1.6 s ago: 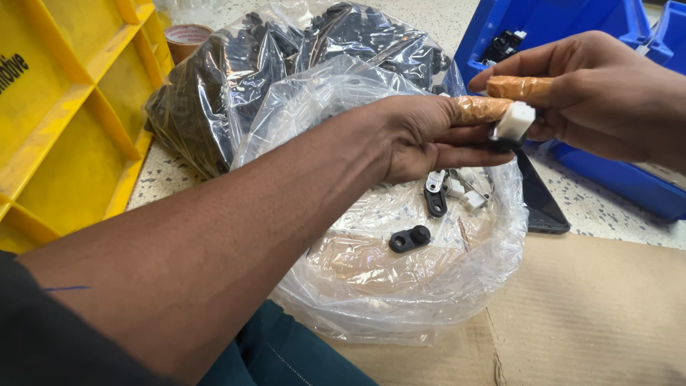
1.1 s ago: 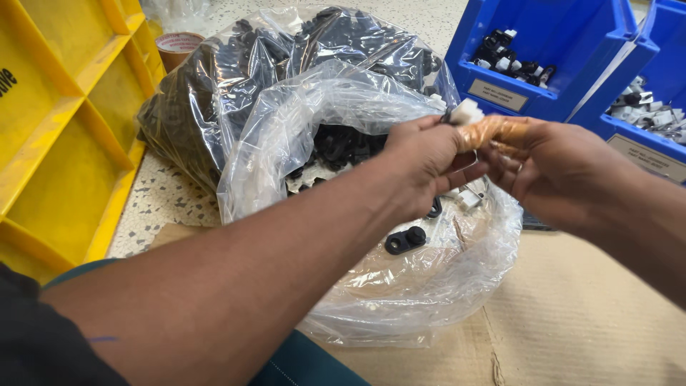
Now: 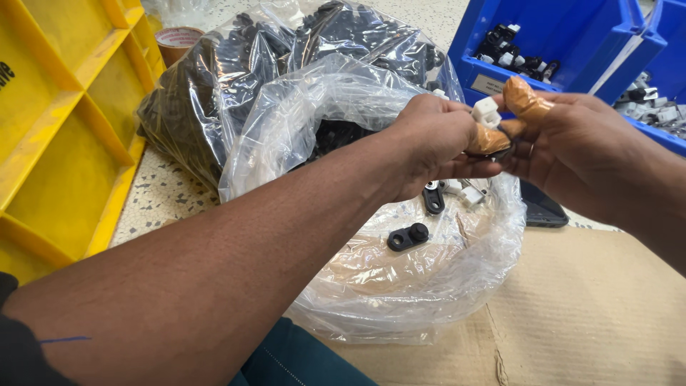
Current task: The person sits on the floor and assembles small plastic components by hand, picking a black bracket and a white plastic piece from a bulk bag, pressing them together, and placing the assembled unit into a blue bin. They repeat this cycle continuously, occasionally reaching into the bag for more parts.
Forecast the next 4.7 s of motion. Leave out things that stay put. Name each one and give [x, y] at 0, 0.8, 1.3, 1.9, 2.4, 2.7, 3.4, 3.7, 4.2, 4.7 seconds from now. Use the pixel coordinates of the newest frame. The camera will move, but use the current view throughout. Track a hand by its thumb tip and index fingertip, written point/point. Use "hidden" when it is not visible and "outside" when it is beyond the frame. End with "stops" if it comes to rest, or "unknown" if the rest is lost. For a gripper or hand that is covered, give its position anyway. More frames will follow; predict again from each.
black oval bracket with round boss: [408, 237] [404, 167] [406, 115] [452, 122] [457, 122] [475, 87] [479, 121] [474, 115] [485, 144] [489, 130]
white plastic piece with metal tab: [432, 183] [430, 174] [447, 154] [476, 120] [479, 109] [495, 97] [488, 95] [490, 84] [487, 122] [494, 109]
left hand: [497, 133]/[501, 140] [420, 154]/[419, 157] [412, 117]/[410, 124] [443, 116]/[455, 115] [456, 113]/[463, 114] [459, 104]/[472, 93] [467, 107]/[475, 111] [455, 112]/[468, 91] [465, 111]/[475, 118] [472, 97]/[483, 102]
right hand: [513, 107]/[489, 111] [429, 170]/[444, 164] [418, 183]/[413, 161] [498, 124]/[487, 120] [485, 126]/[476, 101] [510, 115]/[489, 99] [496, 111]/[488, 87] [502, 109]/[492, 90] [509, 95]/[484, 90] [507, 97]/[487, 90]

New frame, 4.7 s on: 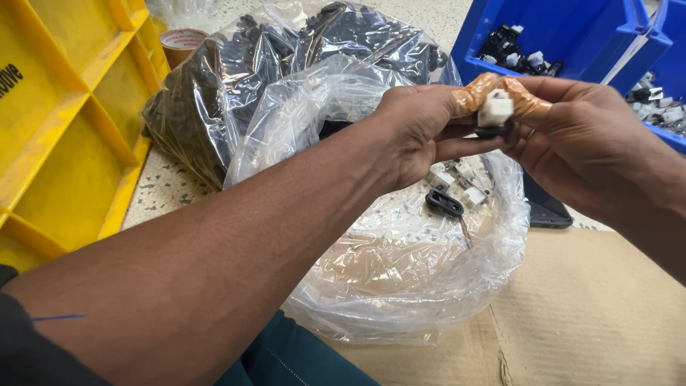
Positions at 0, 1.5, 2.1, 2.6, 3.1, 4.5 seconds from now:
black oval bracket with round boss: [492, 130] [457, 114] [504, 131] [508, 136] hidden hidden
white plastic piece with metal tab: [496, 108] [473, 108] [483, 102] [487, 106] hidden hidden
left hand: [474, 96]/[485, 101] [485, 125]/[477, 121] [491, 124]/[496, 121] [494, 130]/[501, 127] [372, 145]/[362, 133] [432, 141]/[434, 154]
right hand: [510, 97]/[489, 89] [515, 116]/[488, 129] [514, 98]/[497, 103] [515, 111]/[487, 98] [614, 7]/[589, 8] [474, 188]/[451, 166]

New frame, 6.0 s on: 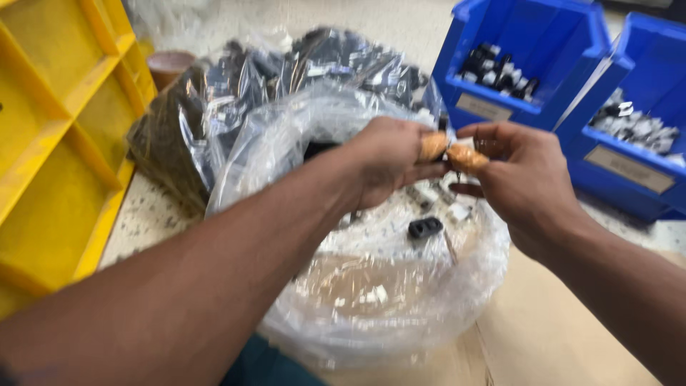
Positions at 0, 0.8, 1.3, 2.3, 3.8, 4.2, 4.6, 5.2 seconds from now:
black oval bracket: [443, 137] [468, 113] [447, 140] [466, 164] [476, 163] [437, 135] [475, 157] [483, 165]
white plastic piece with metal tab: [459, 148] [464, 151] [463, 127] [472, 144] [486, 141] [451, 127] [457, 123] [465, 136]
left hand: [430, 141]/[444, 141] [436, 120]/[447, 104] [444, 123]/[450, 142] [456, 125]/[464, 141] [469, 127]/[472, 143] [465, 146]/[459, 137] [457, 140]/[467, 147] [473, 152]/[473, 153]
right hand: [455, 151]/[452, 137] [480, 139]/[457, 130] [467, 139]/[465, 118] [496, 122]/[471, 114] [486, 114]/[457, 120] [490, 139]/[470, 143] [492, 132]/[475, 134] [481, 135]/[465, 123]

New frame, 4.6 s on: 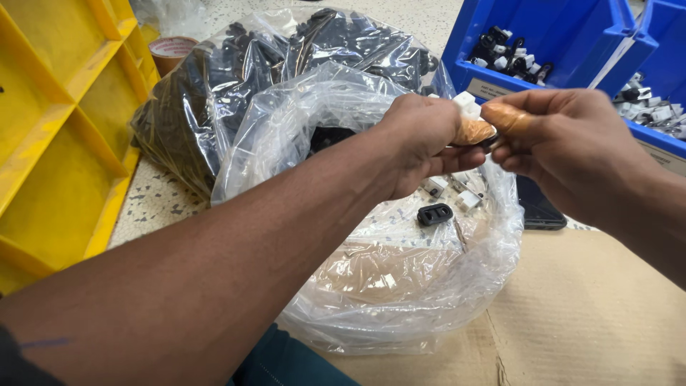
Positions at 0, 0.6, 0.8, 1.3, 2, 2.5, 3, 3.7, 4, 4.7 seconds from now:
white plastic piece with metal tab: [466, 105] [474, 118] [475, 113] hidden hidden hidden hidden hidden hidden hidden
left hand: [467, 122]/[476, 130] [482, 134]/[482, 136] [480, 131]/[482, 135] [389, 135]/[386, 131] [440, 72]/[446, 67] unknown
right hand: [503, 113]/[485, 116] [491, 116]/[475, 104] [502, 112]/[479, 111] [570, 9]/[545, 23] [461, 248]/[456, 225] [464, 272]/[450, 251] [464, 262]/[453, 246] [453, 256]/[443, 243] [453, 257]/[443, 244] [449, 258]/[442, 237]

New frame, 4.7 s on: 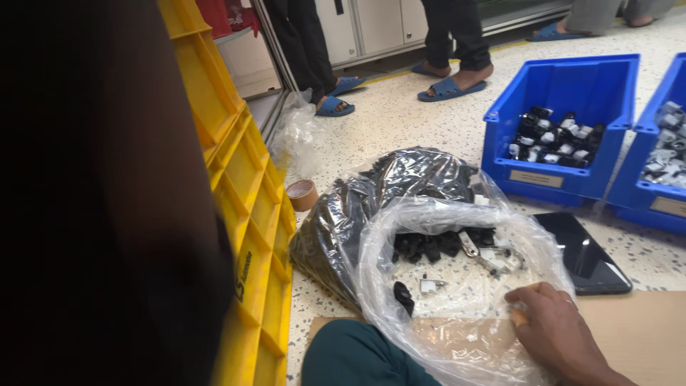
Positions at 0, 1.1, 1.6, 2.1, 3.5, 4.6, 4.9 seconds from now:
black slotted oval bracket: hidden hidden [530, 223] [533, 217] [552, 245] [570, 251] [560, 245]
white plastic piece with metal tab: hidden [578, 219] [576, 228] [563, 228] [547, 206] [568, 229] [559, 231]
left hand: outside [504, 255]/[494, 243] [550, 243]/[539, 225] [539, 236]/[538, 226] [531, 238]/[532, 210] [542, 223]/[550, 225] [542, 222]/[551, 223]
right hand: [519, 316]/[510, 298] [607, 220]/[583, 210] [590, 242]/[568, 224] [584, 245]/[561, 222] [580, 236]/[559, 224] [582, 216]/[561, 218] [575, 221]/[563, 224]

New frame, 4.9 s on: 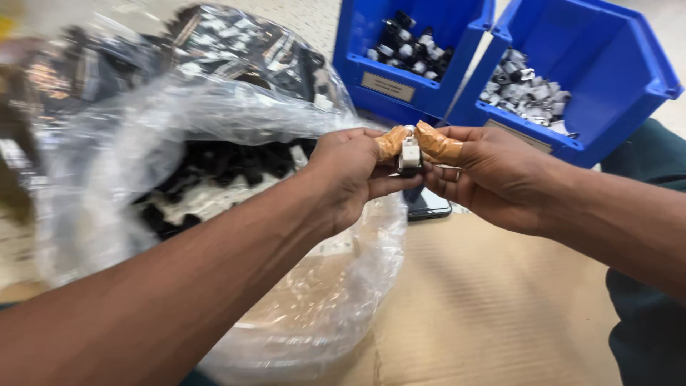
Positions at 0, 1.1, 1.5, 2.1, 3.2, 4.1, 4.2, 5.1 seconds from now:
black slotted oval bracket: [409, 168] [402, 209] [405, 216] [402, 232] [403, 242] [402, 241] [402, 241] [394, 236]
white plastic piece with metal tab: [409, 152] [407, 192] [410, 201] [408, 217] [413, 229] [412, 229] [412, 229] [405, 225]
left hand: [393, 140]/[403, 142] [390, 173]/[403, 184] [397, 181]/[408, 192] [398, 196]/[407, 207] [397, 201]/[410, 218] stops
right hand: [428, 140]/[414, 145] [411, 169]/[388, 174] [419, 170]/[398, 171] [404, 185]/[386, 181] [463, 160]/[424, 132] [475, 179]/[435, 155] [479, 177]/[437, 151] [470, 171]/[423, 149]

